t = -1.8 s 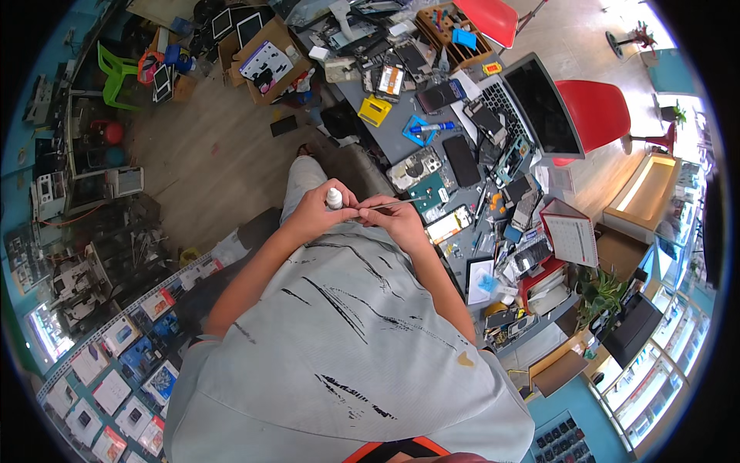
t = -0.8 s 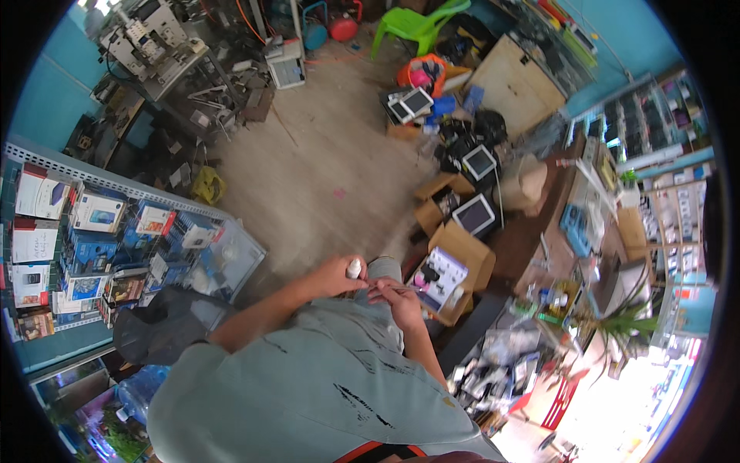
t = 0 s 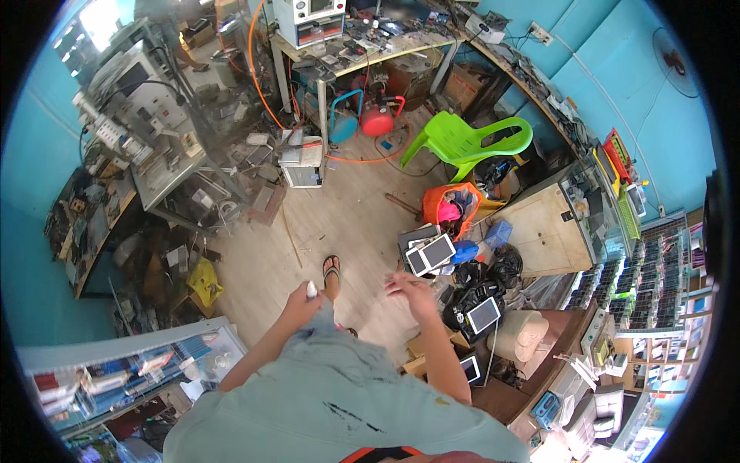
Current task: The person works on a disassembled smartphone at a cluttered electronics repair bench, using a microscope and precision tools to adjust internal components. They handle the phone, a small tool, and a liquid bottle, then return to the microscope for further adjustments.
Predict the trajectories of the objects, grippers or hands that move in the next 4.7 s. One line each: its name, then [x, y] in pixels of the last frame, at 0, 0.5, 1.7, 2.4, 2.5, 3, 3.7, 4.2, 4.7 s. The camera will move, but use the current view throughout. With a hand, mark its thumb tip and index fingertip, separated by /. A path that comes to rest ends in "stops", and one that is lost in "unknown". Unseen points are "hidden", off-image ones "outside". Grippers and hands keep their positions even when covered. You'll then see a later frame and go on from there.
small white dropper bottle: [311, 291] [379, 128] [362, 32] [354, 29] [354, 28] [356, 23] [362, 20] stops
thin metal precision knife: [410, 281] hidden hidden [459, 74] [460, 76] [455, 89] [458, 71] [414, 24] [399, 22]
left hand: [321, 296]/[318, 292] [381, 131]/[378, 124] [367, 34]/[361, 29] [357, 31]/[352, 28] [358, 30]/[352, 27] [356, 27]/[347, 23] [401, 44]/[401, 30] stops
right hand: [397, 277]/[388, 278] [438, 197]/[433, 199] [460, 71]/[456, 74] [452, 76]/[451, 82] [454, 78]/[453, 83] [453, 89]/[451, 95] [456, 77]/[454, 78] [412, 24]/[406, 24] [394, 23]/[391, 25]

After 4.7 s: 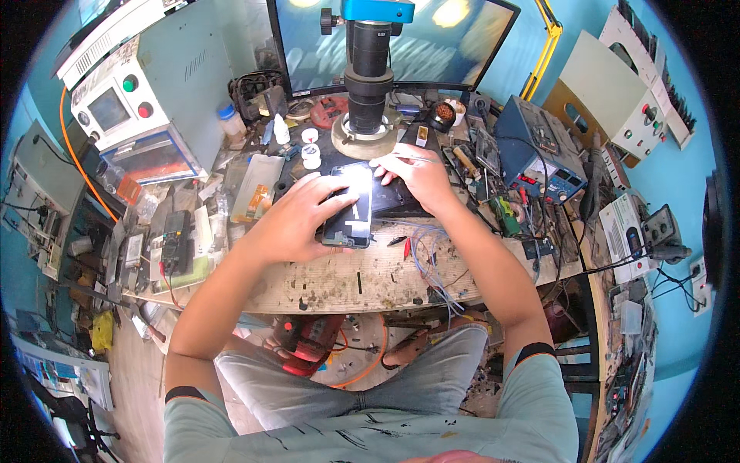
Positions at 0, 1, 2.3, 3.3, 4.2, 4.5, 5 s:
left hand: [345, 252]/[359, 196] [341, 250]/[358, 196] [319, 228]/[356, 193] stops

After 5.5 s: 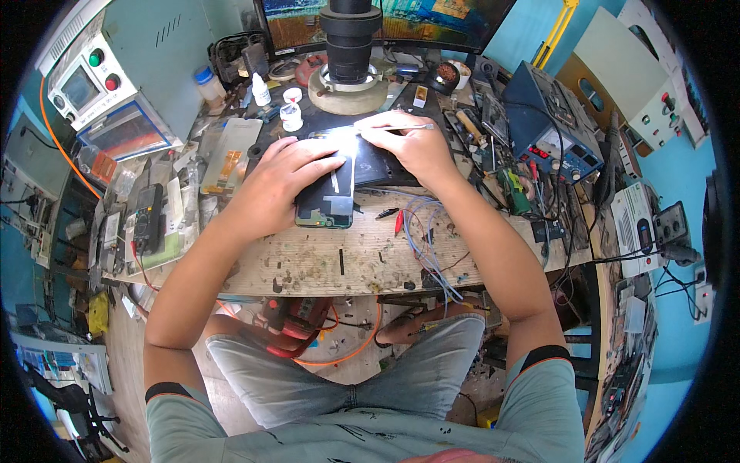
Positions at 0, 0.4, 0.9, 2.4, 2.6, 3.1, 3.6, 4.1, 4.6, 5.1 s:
thin metal precision knife: [399, 127] [398, 127] [397, 127] [397, 126] [397, 126] [397, 126] [398, 126] [398, 126] [405, 111] [412, 101]
left hand: [301, 196]/[339, 160] [298, 194]/[339, 160] [294, 191]/[340, 159] [297, 191]/[340, 159] [297, 191]/[340, 160] [295, 190]/[339, 159] [295, 191]/[340, 159] [294, 190]/[340, 158] [295, 186]/[339, 157] [287, 185]/[332, 152]

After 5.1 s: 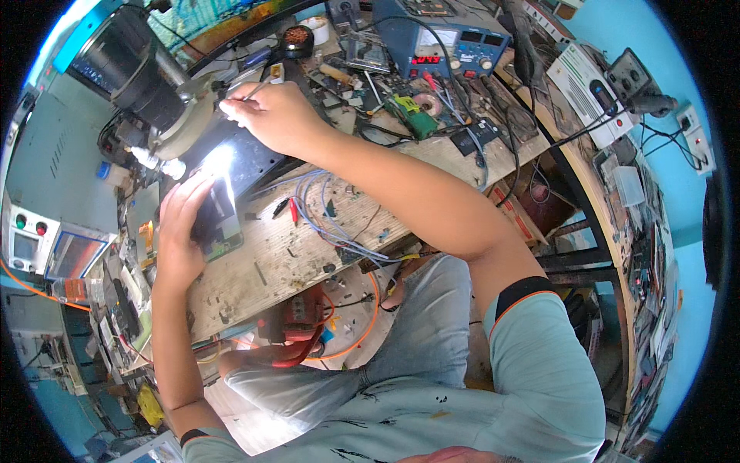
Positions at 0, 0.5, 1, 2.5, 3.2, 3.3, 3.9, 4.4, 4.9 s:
thin metal precision knife: [251, 93] [250, 88] [257, 84] [272, 124] [272, 124] [272, 124] hidden hidden hidden
left hand: [194, 228]/[209, 181] [195, 233]/[203, 180] [201, 263]/[185, 175] [172, 399]/[168, 386] [269, 384]/[248, 375] [264, 379]/[243, 371] [255, 373]/[241, 368] [297, 425]/[288, 423] outside
right hand: [225, 109]/[230, 106] [227, 105]/[237, 105] [258, 101]/[260, 95] [328, 62]/[330, 61] [304, 62]/[306, 58] [308, 61]/[310, 57] [285, 110]/[292, 103] [228, 461]/[235, 455] outside

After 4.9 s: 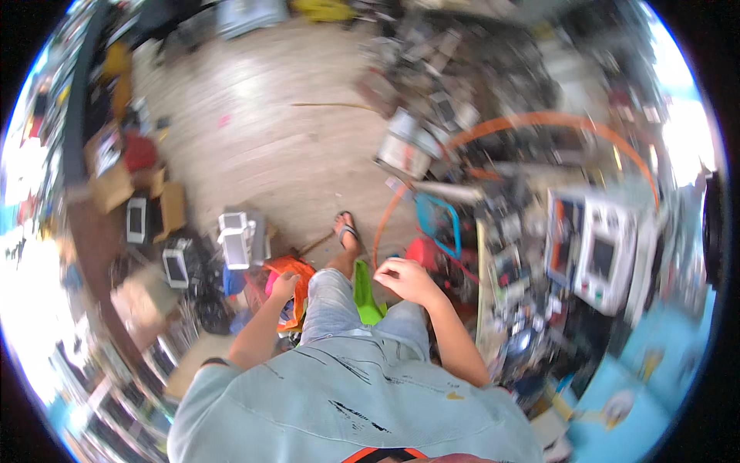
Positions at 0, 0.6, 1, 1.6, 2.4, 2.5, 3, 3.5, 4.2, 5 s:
black phone screen: hidden hidden hidden [64, 78] [64, 78] [64, 78] [64, 78] [64, 78] [66, 79] [61, 60]
left hand: [299, 276]/[293, 272] [263, 235]/[266, 238] [201, 196]/[207, 199] [141, 139]/[147, 140] [113, 116]/[119, 116] [106, 118]/[111, 117] [104, 99]/[109, 99] [82, 69]/[85, 73] [80, 65]/[81, 70] [77, 71]/[79, 76]
right hand: [377, 278]/[379, 277] [403, 216]/[406, 219] [295, 72]/[299, 75] [184, 27]/[190, 29] [127, 21]/[131, 22] [129, 24]/[133, 24] [109, 24]/[112, 25] [75, 55]/[74, 56] [71, 68]/[64, 77] [64, 49]/[63, 54]

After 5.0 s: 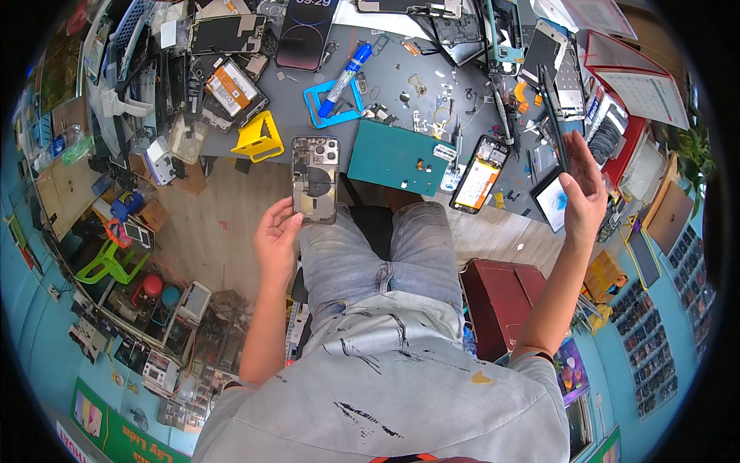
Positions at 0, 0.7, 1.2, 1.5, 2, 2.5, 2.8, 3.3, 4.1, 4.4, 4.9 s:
black phone screen: [555, 118] [449, 100] [422, 80] stops
phone back housing with charging coil: [314, 179] [344, 175] [364, 159] [363, 156] [361, 154] stops
opened phone with yellow battery: [479, 175] [479, 175] [479, 175] [479, 175] [466, 172] [518, 216] [499, 206] [468, 180] [466, 170] stops
left hand: [300, 215]/[291, 197] [319, 209]/[311, 191] [333, 194]/[326, 176] [328, 190]/[322, 174] [320, 184]/[316, 171] [325, 175]/[320, 163] [325, 174]/[322, 162] [315, 190]/[304, 179] [383, 249]/[381, 241] [379, 251]/[376, 243] [376, 247]/[373, 240]
right hand: [557, 176]/[573, 135] [471, 140]/[491, 96] [440, 113]/[454, 73] [448, 132]/[471, 105] [465, 211]/[467, 205] [510, 252]/[512, 241] [494, 244]/[496, 233] [467, 218]/[467, 206] [488, 213]/[490, 212] [539, 215]/[554, 216] [549, 217]/[554, 228]

